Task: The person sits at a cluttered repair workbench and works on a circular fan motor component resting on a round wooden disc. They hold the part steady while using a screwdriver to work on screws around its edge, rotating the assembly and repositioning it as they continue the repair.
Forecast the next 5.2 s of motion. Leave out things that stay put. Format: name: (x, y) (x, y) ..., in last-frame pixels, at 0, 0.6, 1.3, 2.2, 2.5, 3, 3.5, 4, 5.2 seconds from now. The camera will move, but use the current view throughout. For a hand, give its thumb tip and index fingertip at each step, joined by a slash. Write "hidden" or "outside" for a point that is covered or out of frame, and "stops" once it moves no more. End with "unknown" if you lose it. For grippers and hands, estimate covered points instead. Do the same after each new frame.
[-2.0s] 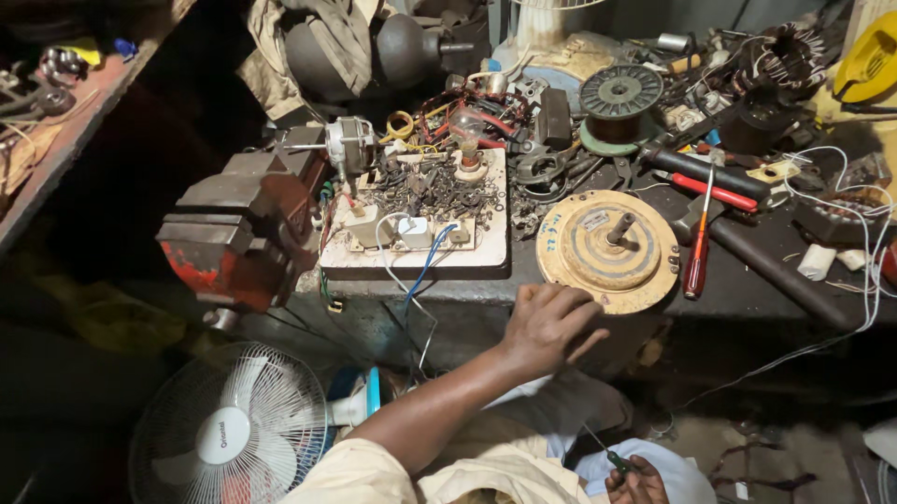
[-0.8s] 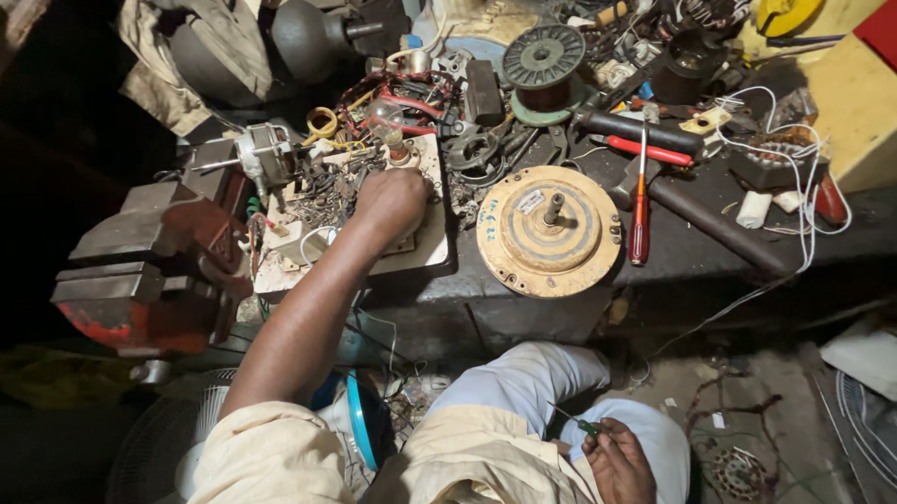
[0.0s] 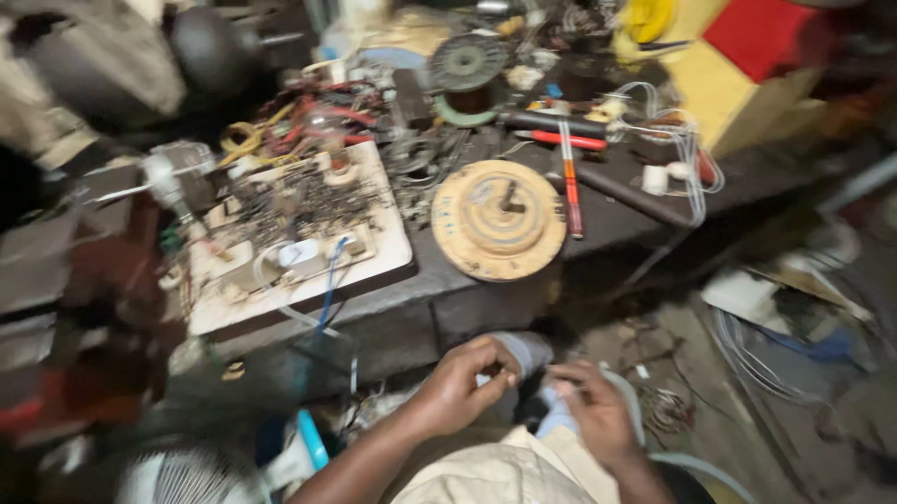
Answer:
left hand: (508, 378)/(509, 369) (504, 395)/(514, 341) (489, 278)/(481, 225) (503, 291)/(497, 228) stops
right hand: (559, 388)/(552, 373) (513, 407)/(514, 393) (573, 380)/(574, 368) (559, 270)/(557, 261) (561, 276)/(559, 268) (558, 282)/(554, 270) (555, 283)/(553, 273) (556, 281)/(546, 265) (537, 273)/(550, 267)

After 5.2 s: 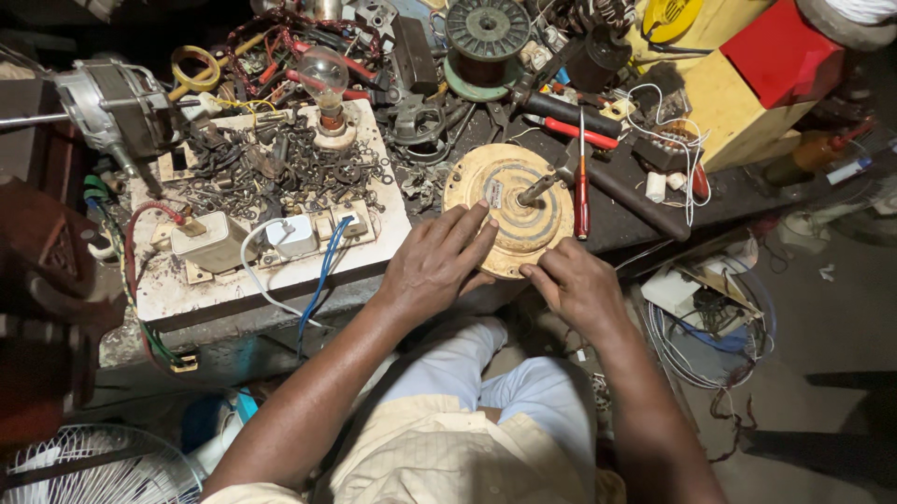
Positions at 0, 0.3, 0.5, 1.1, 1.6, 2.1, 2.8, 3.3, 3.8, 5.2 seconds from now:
round cream fan motor housing: (509, 210) (508, 210) (509, 209) (502, 214) (503, 213) (503, 216) (502, 215) (486, 215) (495, 215) (496, 216)
green-handled screwdriver: hidden hidden hidden (680, 182) (643, 181) (600, 143) (590, 148) (573, 149) stops
left hand: (488, 284)/(492, 221) (488, 283)/(491, 220) (487, 282)/(492, 221) (479, 282)/(484, 225) (504, 287)/(492, 224) (505, 290)/(496, 233) (503, 288)/(494, 234) (484, 283)/(477, 232) (494, 283)/(484, 231) (495, 286)/(486, 234)
right hand: (525, 269)/(539, 264) (519, 281)/(546, 266) (534, 280)/(544, 261) (697, 171)/(697, 170) (633, 186)/(671, 148) (586, 146)/(627, 104) (574, 143)/(609, 107) (566, 141)/(587, 101) (567, 149)/(593, 103) (579, 143)/(602, 88)

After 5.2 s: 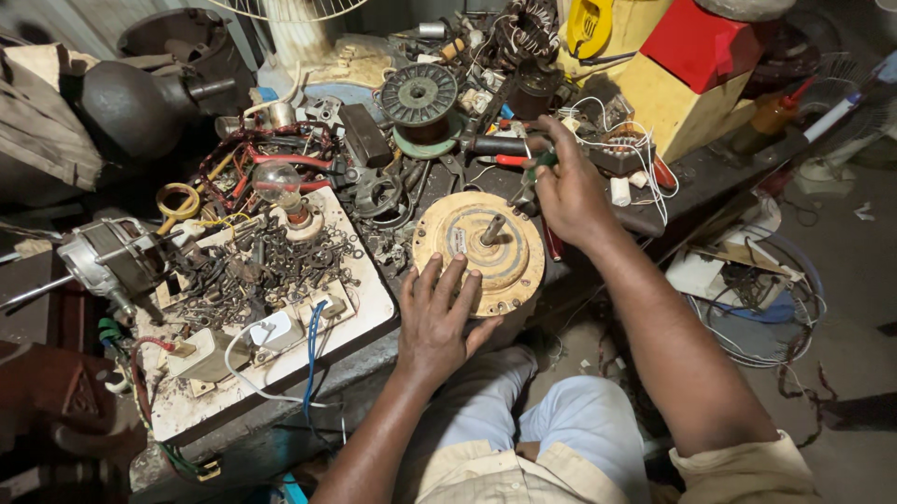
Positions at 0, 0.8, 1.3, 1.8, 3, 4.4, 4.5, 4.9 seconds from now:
green-handled screwdriver: (534, 171) (577, 259) (565, 276) (548, 280) (538, 284) (540, 292) (541, 290) (589, 281)
left hand: (497, 320)/(474, 273) (497, 317)/(473, 270) (500, 309)/(472, 264) (510, 301)/(485, 259) (513, 301)/(487, 259) (511, 308)/(508, 293) (509, 308)/(507, 293) (458, 304)/(467, 289)
right hand: (539, 166)/(543, 112) (568, 268)/(602, 219) (558, 284)/(590, 236) (536, 286)/(565, 236) (519, 287)/(550, 237) (540, 291)/(558, 248) (534, 293)/(550, 248) (587, 271)/(620, 230)

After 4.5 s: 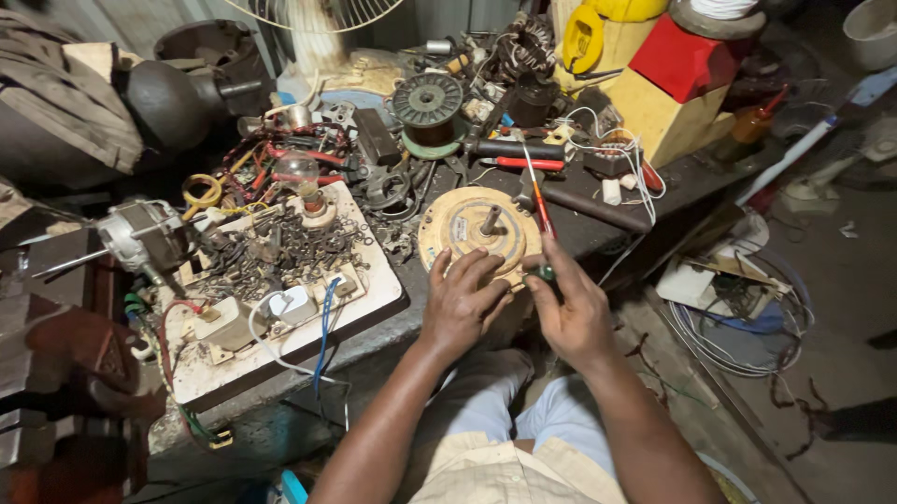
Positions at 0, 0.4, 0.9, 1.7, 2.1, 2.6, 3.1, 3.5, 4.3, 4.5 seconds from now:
green-handled screwdriver: (537, 276) (581, 271) (561, 290) (554, 265) (550, 262) (554, 265) (598, 273) (576, 277) (542, 277) (533, 277)
left hand: (507, 300)/(504, 285) (458, 295)/(467, 282) (495, 309)/(498, 283) (488, 319)/(516, 286) (488, 314)/(516, 286) (486, 313)/(515, 286) (446, 312)/(465, 275) (488, 310)/(488, 285) stops
right hand: (530, 280)/(545, 236) (580, 261)/(610, 223) (553, 290)/(573, 248) (542, 269)/(561, 224) (543, 269)/(552, 221) (550, 265)/(568, 220) (604, 269)/(630, 230) (580, 274)/(603, 233) (534, 278)/(551, 236) (537, 284)/(535, 239)

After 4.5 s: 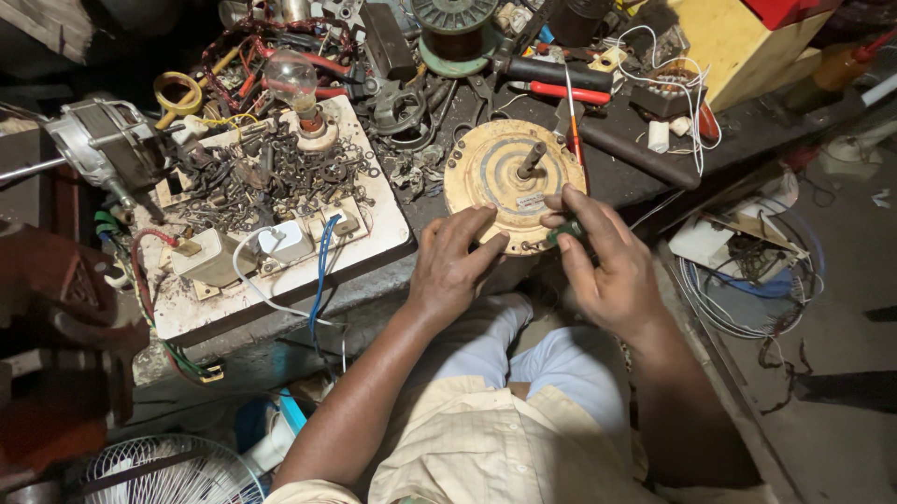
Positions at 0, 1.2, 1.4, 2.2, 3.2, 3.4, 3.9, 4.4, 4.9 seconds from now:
green-handled screwdriver: (559, 234) (579, 324) (574, 325) (579, 353) (577, 354) (564, 308) (544, 255) (515, 228) (529, 231)
left hand: (497, 260)/(503, 235) (374, 205)/(383, 185) (328, 175)/(344, 163) (356, 175)/(362, 173) (346, 149)/(352, 144) (361, 155)/(367, 142) (482, 216)/(486, 203) (481, 211)/(486, 198) (490, 220)/(496, 209)
right hand: (561, 241)/(569, 191) (595, 309)/(606, 285) (579, 303)/(589, 278) (568, 303)/(562, 287) (564, 306)/(560, 288) (550, 302)/(549, 283) (522, 247)/(532, 238) (493, 221)/(502, 208) (510, 219)/(517, 213)

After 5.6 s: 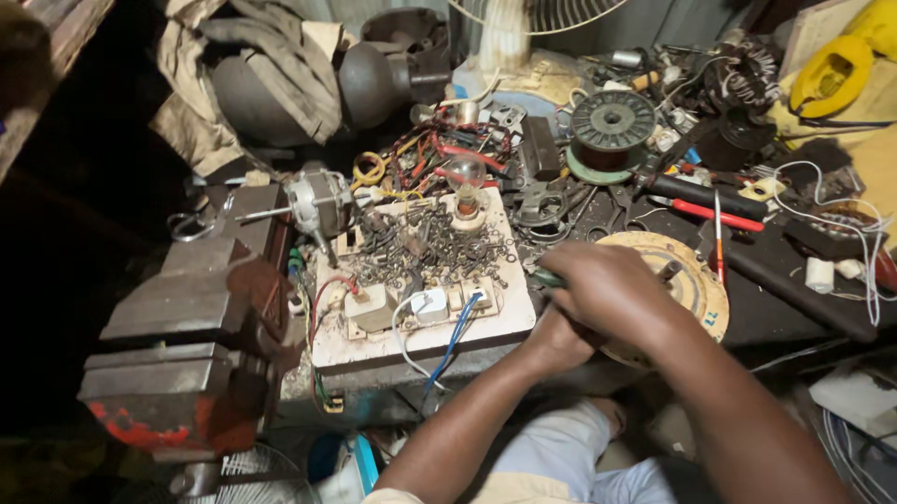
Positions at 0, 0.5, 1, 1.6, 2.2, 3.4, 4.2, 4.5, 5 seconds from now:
round cream fan motor housing: (662, 294) (662, 294) (662, 294) (662, 294) (644, 286) stops
green-handled screwdriver: (547, 277) (559, 258) (570, 239) (570, 239) hidden hidden hidden hidden hidden
left hand: (606, 327)/(617, 307) (633, 329)/(629, 316) (610, 325)/(609, 315) (601, 333)/(595, 294) (651, 279)/(601, 230) (672, 310)/(662, 232) stops
right hand: (557, 298)/(548, 263) (579, 234)/(556, 230) (633, 365)/(624, 334) (650, 368)/(653, 355) (684, 310)/(694, 298) (673, 379)/(664, 364) (665, 366)/(672, 354) (667, 363)/(670, 355) (653, 361)/(683, 358)

